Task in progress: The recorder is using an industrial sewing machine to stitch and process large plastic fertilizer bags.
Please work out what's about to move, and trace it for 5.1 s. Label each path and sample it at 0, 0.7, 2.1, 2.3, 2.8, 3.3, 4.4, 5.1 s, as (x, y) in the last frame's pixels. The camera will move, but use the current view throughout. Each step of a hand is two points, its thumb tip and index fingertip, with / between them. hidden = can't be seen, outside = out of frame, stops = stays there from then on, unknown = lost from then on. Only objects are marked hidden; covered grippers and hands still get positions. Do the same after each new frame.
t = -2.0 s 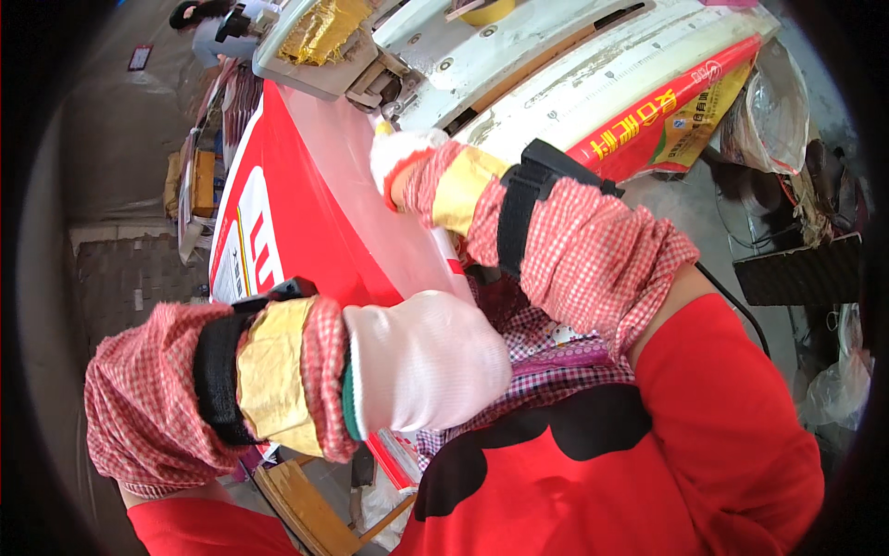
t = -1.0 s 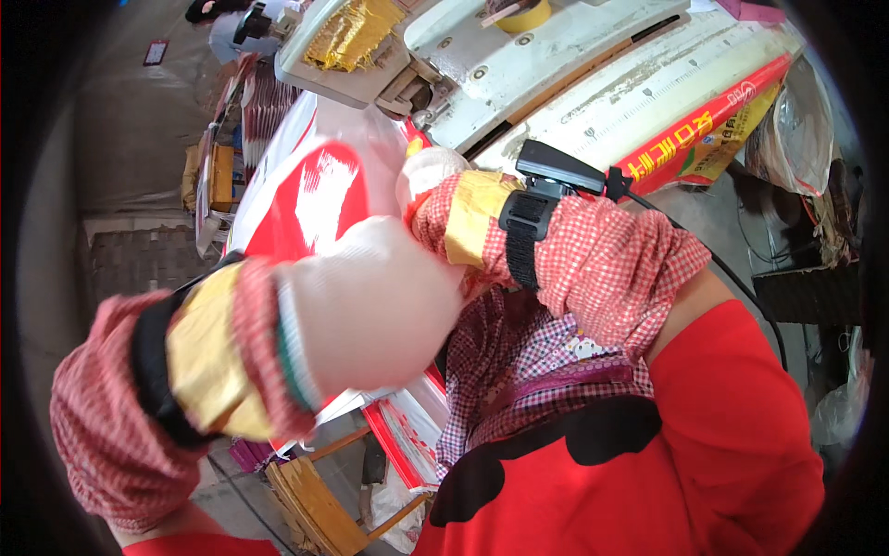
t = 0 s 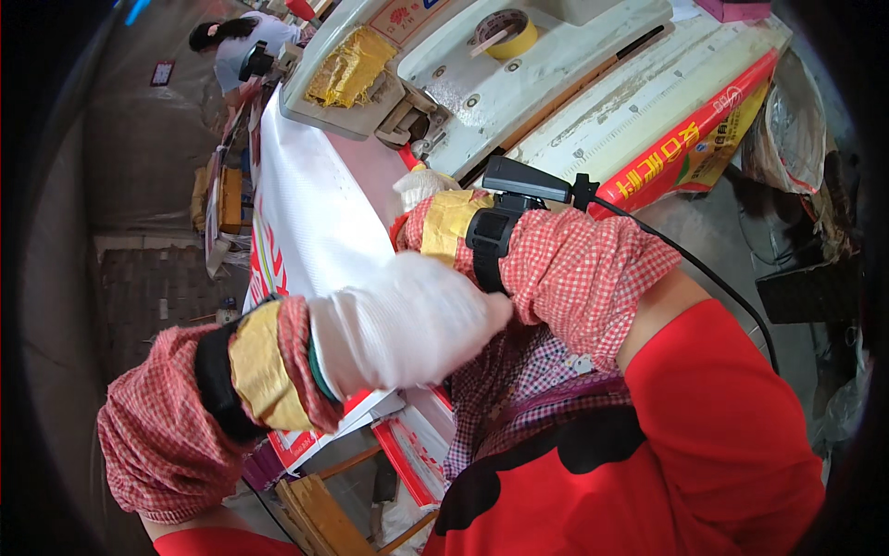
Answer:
red and white LUXI fertilizer bag: (317, 236) (285, 237) (327, 371) (349, 364) (363, 445) (436, 482) (447, 451) (413, 498)
left hand: (472, 334)/(483, 322) (444, 349)/(435, 337) (307, 477)/(303, 473) (366, 478)/(375, 461) (437, 513)/(446, 501) (554, 517)/(558, 518) (509, 504)/(503, 511) (411, 289)/(393, 293)
right hand: (421, 220)/(422, 206) (432, 223)/(434, 219) (410, 503)/(400, 487) (407, 402)/(414, 412) (381, 347)/(382, 340) (435, 397)/(450, 391) (448, 386)/(451, 381) (425, 284)/(428, 283)

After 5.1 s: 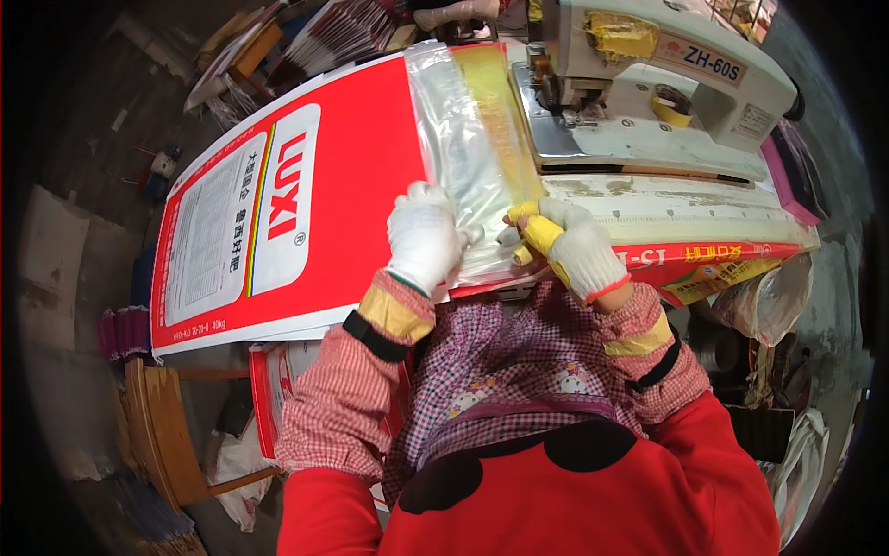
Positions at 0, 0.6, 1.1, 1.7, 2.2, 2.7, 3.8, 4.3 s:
red and white LUXI fertilizer bag: (292, 208) (291, 195) (269, 203) (291, 256) (304, 303) (306, 307) (347, 242) (333, 264)
left hand: (466, 221)/(442, 213) (429, 188)/(432, 184) (340, 146)/(340, 157) (386, 465)/(397, 463) (433, 121)/(449, 107) (418, 79)/(418, 72) outside outside
right hand: (521, 221)/(510, 223) (426, 185)/(441, 178) (427, 228)/(423, 207) (439, 96)/(433, 104) (366, 220)/(355, 205) (354, 231)/(347, 197) (553, 215)/(575, 166) (473, 218)/(478, 201)

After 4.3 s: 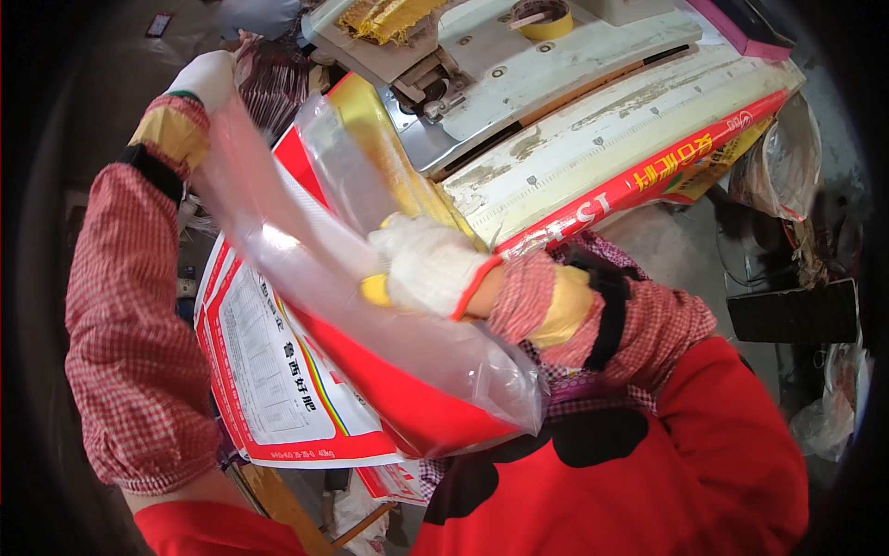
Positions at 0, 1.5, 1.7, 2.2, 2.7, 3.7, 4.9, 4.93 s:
red and white LUXI fertilizer bag: (340, 327) (389, 286) (397, 256) (379, 296) (326, 235) (320, 207) (318, 231) (319, 228)
left hand: (228, 76)/(228, 76) (385, 115)/(388, 115) (342, 63)/(342, 62) (516, 221)/(509, 165) (308, 410)/(296, 393) (496, 394)/(475, 371) (447, 428)/(445, 416) (466, 415)/(464, 401)
right hand: (371, 280)/(381, 252) (535, 298)/(523, 251) (433, 195)/(433, 180) (428, 161)/(410, 139) (429, 154)/(414, 129) (425, 195)/(430, 178) (408, 187)/(416, 185) (408, 187)/(415, 185)

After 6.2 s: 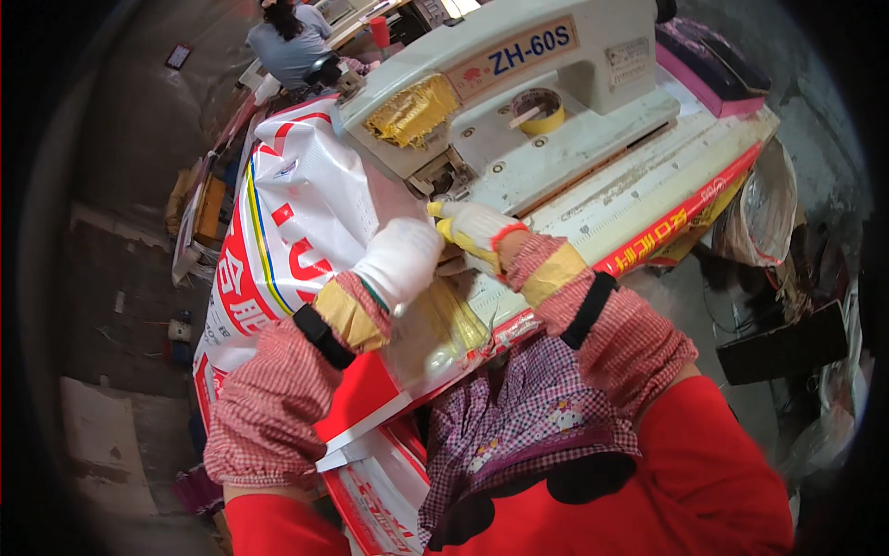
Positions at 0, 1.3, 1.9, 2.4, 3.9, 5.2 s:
red and white LUXI fertilizer bag: (299, 229) (298, 375) (330, 510) (400, 514) (389, 539) (389, 539)
red and white LUXI fertilizer bag: (358, 396) (358, 396) (358, 396) (358, 396) (273, 371) (266, 371)
left hand: (420, 259)/(417, 255) (315, 470)/(328, 452) outside outside (385, 334)/(380, 338) (353, 290)/(360, 303)
right hand: (427, 230)/(417, 222) (390, 436)/(376, 438) (366, 429)/(383, 433) (393, 426)/(404, 421) (395, 297)/(400, 282) (381, 304)/(390, 283)

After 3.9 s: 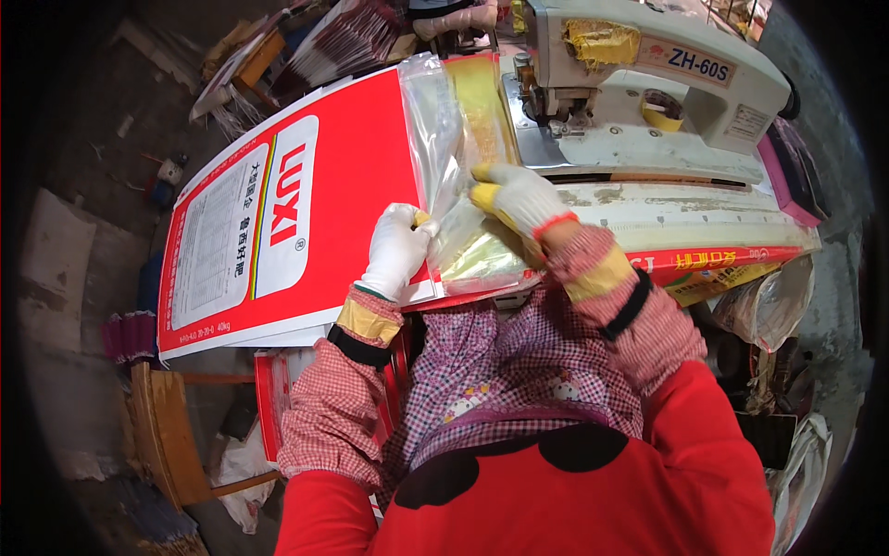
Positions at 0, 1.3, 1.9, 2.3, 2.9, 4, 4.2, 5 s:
red and white LUXI fertilizer bag: (292, 208) (267, 208) (257, 192) (291, 224) (318, 270) (357, 235) (366, 231) (411, 249)
left hand: (430, 224)/(420, 226) (430, 160)/(428, 178) (363, 161)/(356, 164) (377, 383)/(376, 379) (406, 145)/(426, 98) (394, 27)/(387, 28) outside outside
right hand: (473, 187)/(475, 178) (442, 192)/(456, 178) (423, 316)/(415, 312) (383, 178)/(386, 174) (371, 205)/(362, 180) (324, 329)/(307, 316) (361, 378)/(347, 370) (490, 259)/(485, 237)

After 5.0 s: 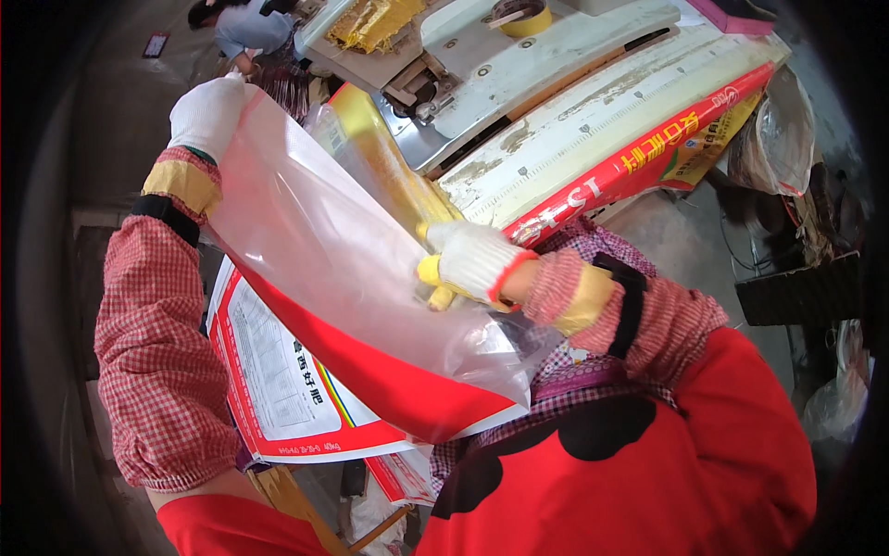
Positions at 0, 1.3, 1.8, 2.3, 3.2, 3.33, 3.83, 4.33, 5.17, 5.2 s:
red and white LUXI fertilizer bag: (354, 306) (426, 296) (417, 284) (421, 282) (408, 287) (407, 290) (418, 272) (384, 242) (356, 264) (356, 266)
left hand: (234, 89)/(229, 95) (398, 132)/(394, 126) (392, 111)/(383, 103) (385, 109)/(382, 98) (383, 124)/(386, 112) (383, 128)/(387, 126) (365, 98)/(368, 100) (337, 114)/(341, 110) (434, 228)/(398, 217) (447, 252)/(403, 249)
right hand: (422, 277)/(416, 255) (537, 282)/(532, 282) (532, 278)/(529, 265) (530, 277)/(521, 252) (528, 269)/(527, 264) (530, 271)/(528, 267) (491, 232)/(484, 216) (434, 158)/(437, 151) (429, 151)/(394, 121) (430, 151)/(394, 120)

